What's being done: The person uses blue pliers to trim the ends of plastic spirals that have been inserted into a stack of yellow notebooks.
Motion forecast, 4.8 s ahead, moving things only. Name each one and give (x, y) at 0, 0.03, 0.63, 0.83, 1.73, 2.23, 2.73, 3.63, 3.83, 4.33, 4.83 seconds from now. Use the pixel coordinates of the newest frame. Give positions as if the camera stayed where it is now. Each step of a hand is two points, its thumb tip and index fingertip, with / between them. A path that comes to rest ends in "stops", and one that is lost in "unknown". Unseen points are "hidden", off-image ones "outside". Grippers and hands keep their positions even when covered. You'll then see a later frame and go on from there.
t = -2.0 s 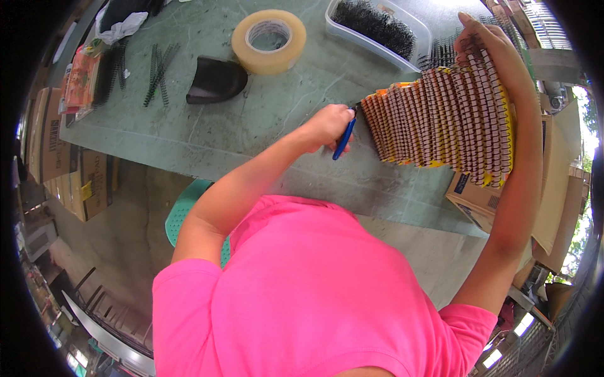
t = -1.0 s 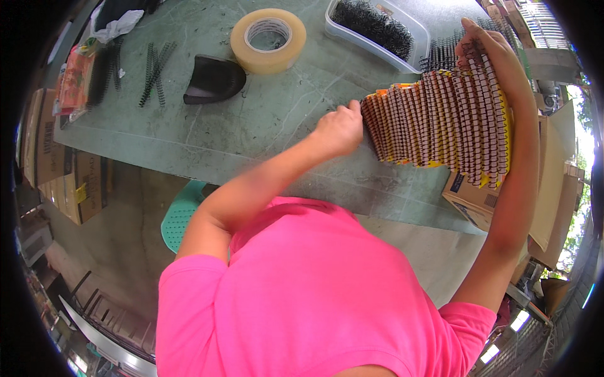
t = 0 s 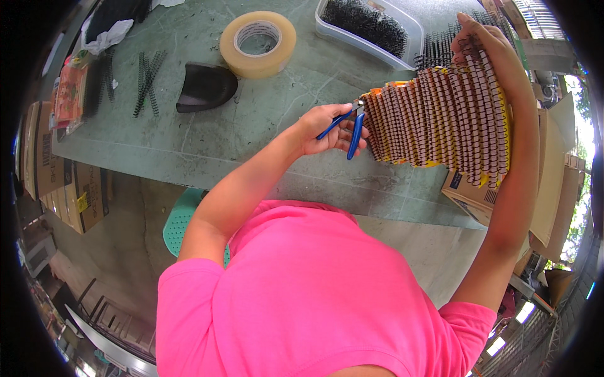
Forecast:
blue-handled pliers: (351, 123) (351, 123) (352, 125) (352, 126) (354, 117) (352, 114) (355, 124) (365, 117) (357, 132) (370, 112) (374, 109)
left hand: (344, 106)/(361, 119) (345, 105)/(361, 118) (354, 118)/(345, 118) (355, 106)/(357, 117) (349, 100)/(372, 113) (346, 98)/(371, 109) (355, 106)/(360, 116) (365, 119)/(361, 116) (365, 114)/(366, 118) (370, 113)/(364, 106) (373, 110)/(371, 109)

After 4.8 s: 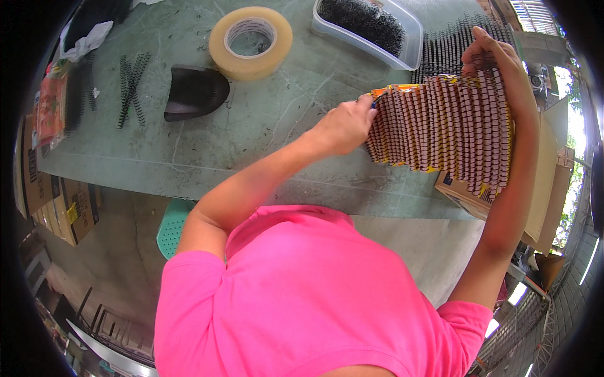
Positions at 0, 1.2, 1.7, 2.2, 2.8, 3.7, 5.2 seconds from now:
blue-handled pliers: (373, 109) (378, 120) (382, 130) (375, 128) (382, 109) (383, 126) (383, 119)
left hand: (372, 111)/(369, 109) (379, 103)/(386, 117) (382, 111)/(388, 124) (382, 112)/(381, 120) (379, 115)/(376, 101) (383, 104)/(396, 125) (399, 102)/(393, 108)

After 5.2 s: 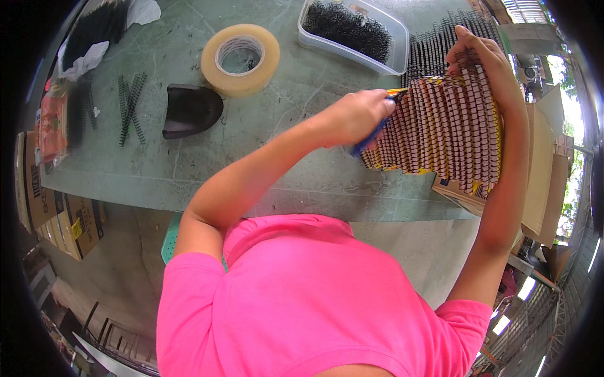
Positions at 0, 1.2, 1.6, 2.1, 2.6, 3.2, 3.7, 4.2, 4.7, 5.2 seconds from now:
blue-handled pliers: (377, 127) (409, 180) (409, 179) (425, 195) (450, 178) (438, 118) (379, 98) (430, 124) (393, 89) (396, 90)
stack of yellow spiral notebooks: (432, 129) (432, 129) (432, 129) (436, 134) (441, 133) (445, 133) (433, 135) stops
left hand: (392, 110)/(387, 116) (402, 191)/(410, 173) (402, 189)/(414, 171) (410, 200)/(426, 185) (447, 193)/(459, 166) (445, 134)/(436, 106) (387, 111)/(373, 97) (415, 134)/(427, 105) (383, 100)/(390, 69) (377, 101)/(386, 72)
right hand: (460, 32)/(457, 64) (538, 47)/(517, 35) (571, 116)/(560, 96) (507, 130)/(484, 110) (517, 83)/(480, 79) (519, 76)/(478, 68) (428, 21)/(431, 33) (416, 34)/(424, 73) (416, 54)/(417, 82) (420, 59)/(424, 85)

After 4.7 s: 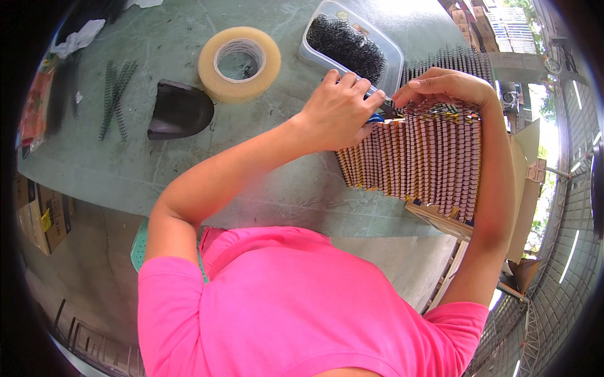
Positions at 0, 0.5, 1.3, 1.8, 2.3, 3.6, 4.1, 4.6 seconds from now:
blue-handled pliers: (379, 113) (382, 114) (386, 116) (384, 115) (395, 122) (412, 117) stops
left hand: (368, 123)/(379, 93) (362, 123)/(375, 96) (365, 121)/(381, 95) (362, 120)/(373, 98) (366, 131)/(379, 108) (389, 120)/(392, 101) (391, 120)/(395, 102) (388, 123)/(393, 107)
right hand: (408, 84)/(403, 108) (411, 88)/(409, 111) (414, 111)/(408, 109) (418, 115)/(414, 113) (417, 116)/(414, 111) (418, 110)/(412, 106) stops

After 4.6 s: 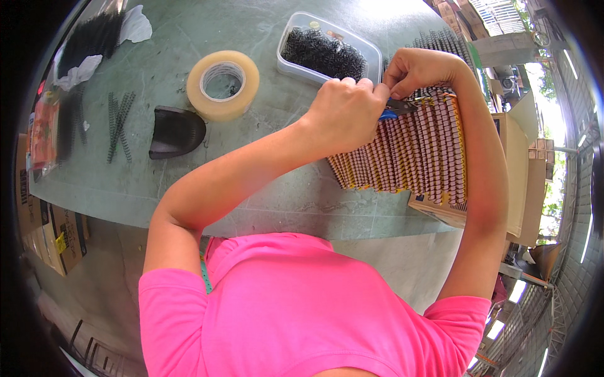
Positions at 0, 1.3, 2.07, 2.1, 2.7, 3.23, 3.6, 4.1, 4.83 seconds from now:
blue-handled pliers: (391, 110) (403, 118) (433, 112) (432, 110) (449, 137) (452, 131) (450, 132) (247, 150) (260, 145)
left hand: (365, 118)/(368, 101) (379, 118)/(380, 92) (397, 106)/(389, 76) (396, 105)/(389, 76) (398, 115)/(391, 88) (397, 113)/(391, 84) (401, 112)/(390, 91) (265, 165)/(262, 145) (332, 124)/(339, 129)

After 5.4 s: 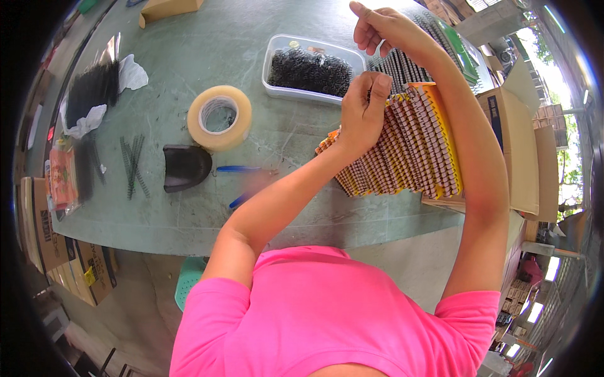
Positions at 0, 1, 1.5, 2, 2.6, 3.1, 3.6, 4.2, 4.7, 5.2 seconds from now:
bunch of black spiral offcuts: (388, 97) (403, 89) (396, 94) (383, 93) (394, 85) (381, 89) (368, 94) hidden hidden hidden
left hand: (376, 75)/(386, 83) (411, 94)/(400, 90) (410, 101)/(399, 88) (406, 90)/(393, 85) (410, 88)/(399, 85) (413, 78)/(396, 79) (388, 58)/(387, 85) (404, 112)/(389, 101) (336, 50)/(321, 57) (187, 61)/(184, 56)
right hand: (347, 7)/(358, 41) (338, 44)/(363, 64) (342, 52)/(363, 65) (345, 61)/(363, 69) (345, 65)/(361, 73) (351, 66)/(366, 72) (353, 64)/(362, 71) (352, 64)/(367, 75) (354, 65)/(371, 76) (360, 71)/(375, 81)

